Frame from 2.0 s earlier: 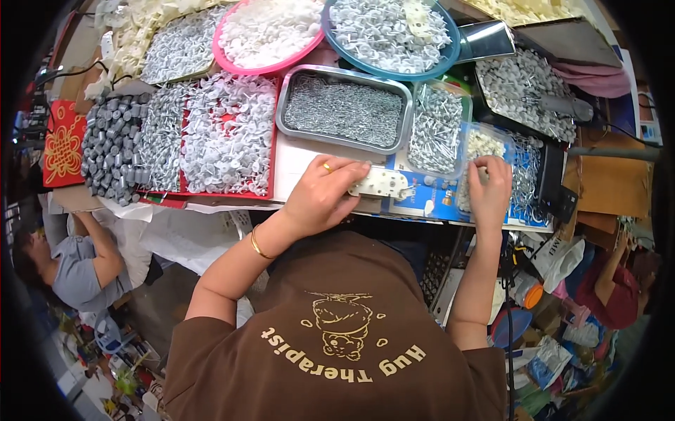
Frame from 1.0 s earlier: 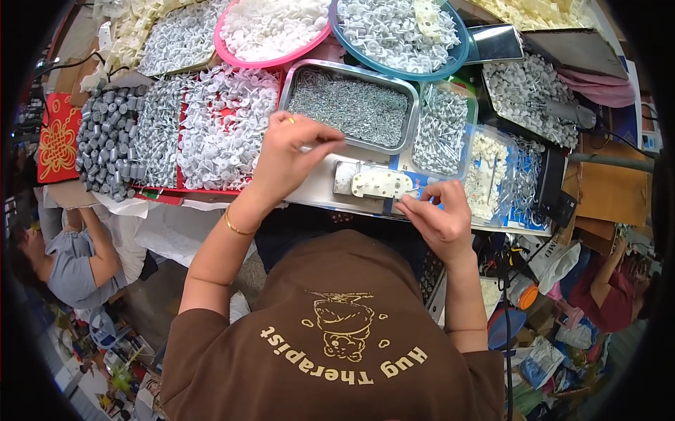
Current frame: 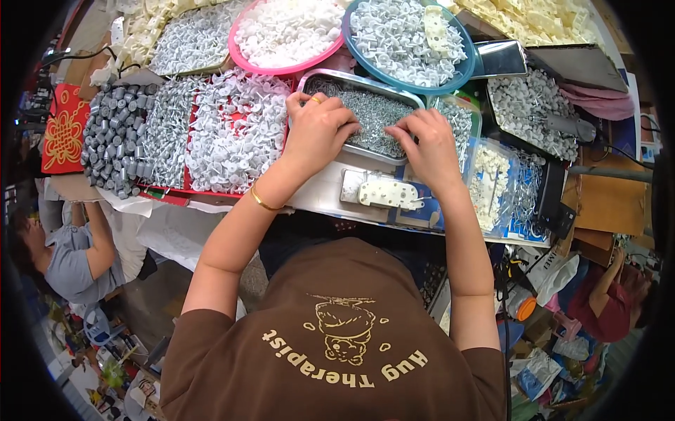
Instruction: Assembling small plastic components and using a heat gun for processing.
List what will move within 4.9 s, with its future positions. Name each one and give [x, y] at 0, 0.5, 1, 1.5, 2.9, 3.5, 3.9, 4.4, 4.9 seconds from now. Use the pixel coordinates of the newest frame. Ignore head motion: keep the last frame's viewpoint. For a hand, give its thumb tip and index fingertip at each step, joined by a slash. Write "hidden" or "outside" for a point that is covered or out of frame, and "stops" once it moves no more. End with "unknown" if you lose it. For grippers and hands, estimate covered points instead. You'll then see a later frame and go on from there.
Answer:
cream plastic gearbox assembly: [388, 194] [382, 190] [401, 194] [389, 192] [389, 192] [408, 194] [407, 195] [406, 196] [386, 193]
gray electric screwdriver: [571, 126] [571, 126] [571, 126] [571, 126] [567, 113] [541, 178] [522, 228] [525, 227] [485, 184]
left hand: [356, 128]/[351, 127] [355, 201]/[361, 196] [389, 212]/[392, 203] [365, 132]/[361, 126] [349, 152]/[350, 149] [405, 216]/[401, 207] [408, 212]/[412, 203] [405, 208]/[409, 183] [371, 206]/[367, 182]
right hand: [391, 132]/[400, 130] [401, 190]/[404, 176] [435, 160]/[432, 143] [391, 138]/[397, 133] [547, 102]/[581, 116] [539, 162]/[511, 154] [481, 209]/[469, 184] [477, 198]/[467, 176] [443, 173]/[435, 157]

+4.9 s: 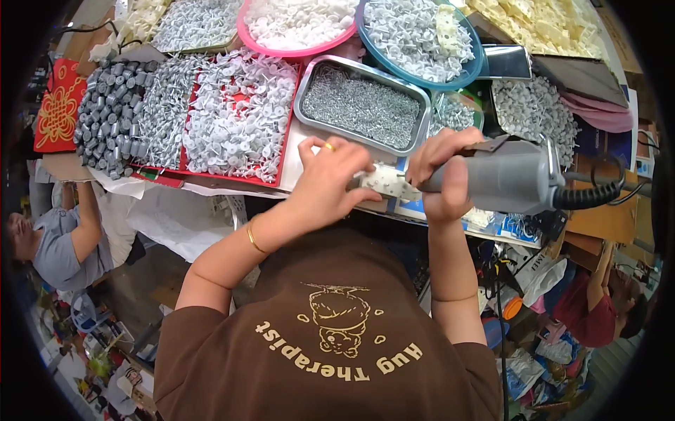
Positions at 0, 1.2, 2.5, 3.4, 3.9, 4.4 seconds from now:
cream plastic gearbox assembly: [386, 183] hidden [325, 177] hidden hidden hidden
gray electric screwdriver: [496, 177] [430, 203] [586, 135] [560, 124] stops
bunch of cream plastic housings: hidden hidden hidden hidden outside [208, 66]
left hand: [372, 195]/[369, 170] [371, 198]/[370, 173] [288, 183]/[304, 153] outside [207, 2]/outside [173, 76]/[173, 59]
right hand: [456, 163]/[444, 149] [337, 205]/[371, 178] [583, 118]/[575, 130] [519, 179]/[528, 178] [531, 185]/[534, 187] [537, 176]/[539, 170]

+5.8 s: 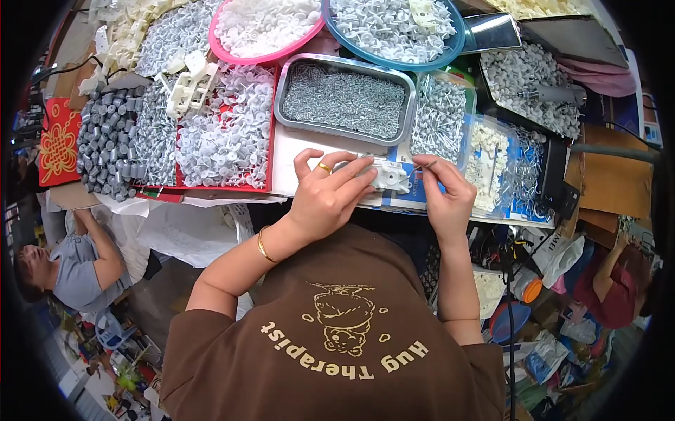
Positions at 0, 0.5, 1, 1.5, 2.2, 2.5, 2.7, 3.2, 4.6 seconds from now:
cream gearbox base housing: [387, 176] [380, 173] [384, 177] [381, 177] [370, 177] [390, 180] [390, 178] [378, 179] [372, 177]
thin metal axle rod: [418, 168] [406, 178] [394, 187] [381, 196] stops
left hand: [367, 190]/[372, 175] [370, 190]/[373, 176] [372, 188]/[370, 176] [227, 115]/[223, 111] [319, 145]/[317, 137] [376, 177]/[376, 171] [373, 179]/[374, 174] [264, 40]/[260, 41] [362, 165]/[358, 160]
right hand: [426, 169]/[419, 159] [403, 193]/[396, 177] [433, 152]/[441, 144] [450, 150]/[449, 137] [392, 173]/[396, 169] [427, 131]/[434, 118] [407, 51]/[415, 49] [400, 44]/[409, 43] [338, 83]/[349, 79]

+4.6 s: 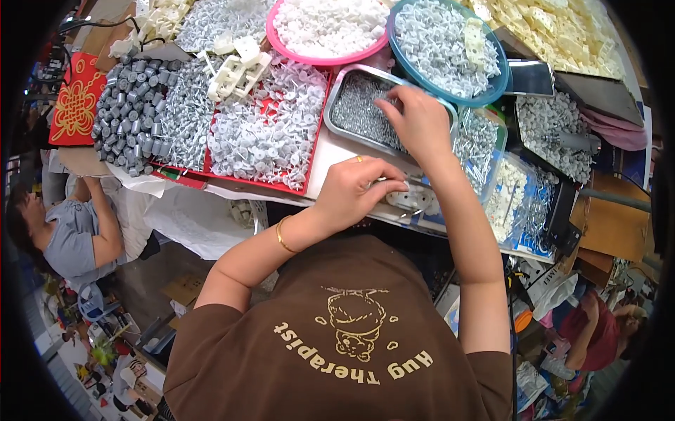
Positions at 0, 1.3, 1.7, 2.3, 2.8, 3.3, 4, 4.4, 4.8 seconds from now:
small white plastic gear: hidden hidden [260, 16] [400, 147] hidden hidden hidden hidden hidden
left hand: [401, 185]/[397, 179] [256, 23]/[259, 20] [264, 17]/[261, 15] [389, 151]/[388, 142] [388, 218]/[393, 211] [399, 200]/[397, 195] [180, 121]/[178, 116] [184, 117]/[177, 115] [280, 132]/[287, 116]
right hand: [384, 102]/[394, 99] [428, 149]/[430, 150] [453, 149]/[457, 148] [419, 150]/[408, 141] [420, 182]/[422, 175] [413, 199]/[414, 185] [536, 136]/[539, 135] [531, 124]/[537, 127] [541, 154]/[544, 150]

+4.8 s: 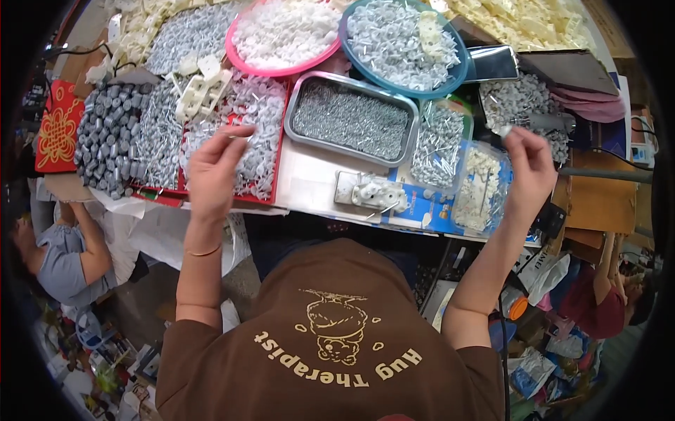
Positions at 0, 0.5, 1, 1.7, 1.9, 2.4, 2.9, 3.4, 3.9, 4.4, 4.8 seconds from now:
cream gearbox base housing: [379, 194] [376, 191] [372, 189] [382, 195] [379, 194] [379, 194] [379, 194] [379, 194] [394, 198] [394, 198] [378, 192]
cream perforated gearbox cover: [429, 34] [429, 34] [429, 34] [429, 34] [434, 38] [445, 48] [461, 161] [453, 174] [460, 185] [459, 194] [434, 197]
gray metal flywheel: hidden hidden hidden hidden hidden hidden [151, 153] [358, 171] [395, 193] stops
left hand: [243, 142]/[249, 127] [348, 196]/[353, 189] [346, 193]/[350, 188] [367, 206]/[359, 190] [293, 163]/[281, 145] [158, 166]/[144, 161] [153, 149]/[141, 151] [365, 187]/[363, 158] [398, 205]/[400, 185] [388, 207]/[402, 187] [363, 205]/[360, 179]
right hand: [509, 135]/[512, 131] [384, 200]/[388, 194] [383, 197]/[387, 191] [427, 103]/[437, 88] [436, 59]/[449, 35] [452, 78]/[450, 79] [452, 170]/[454, 153] [432, 169]/[425, 155] [441, 179]/[435, 170] [449, 191]/[450, 177] [426, 203]/[443, 186]

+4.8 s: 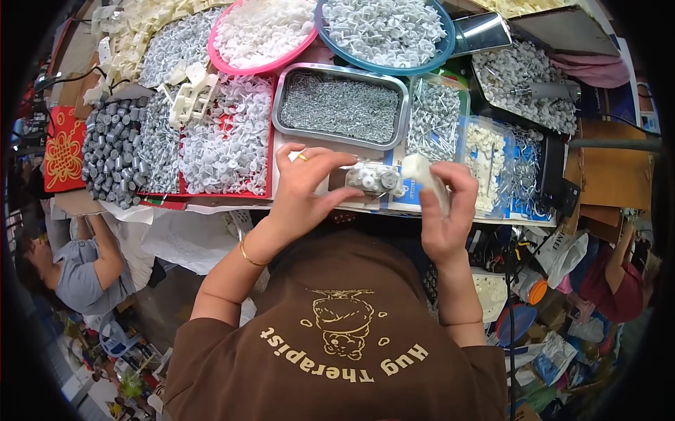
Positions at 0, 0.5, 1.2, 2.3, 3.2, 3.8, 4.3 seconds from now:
cream perforated gearbox cover: [424, 179] [368, 178] [367, 180] [375, 179] [377, 181] [387, 180] [377, 179]
left hand: [358, 192]/[352, 166] [347, 187]/[342, 182] [353, 196]/[354, 163] [365, 196]/[367, 163] [375, 193]/[371, 169] [388, 187]/[374, 166] [362, 193]/[361, 169]
right hand: [420, 186]/[438, 167] [372, 191]/[373, 164] [375, 194]/[371, 166] [390, 192]/[389, 166] [382, 217]/[393, 194] [384, 203]/[396, 197] [421, 177]/[418, 166]

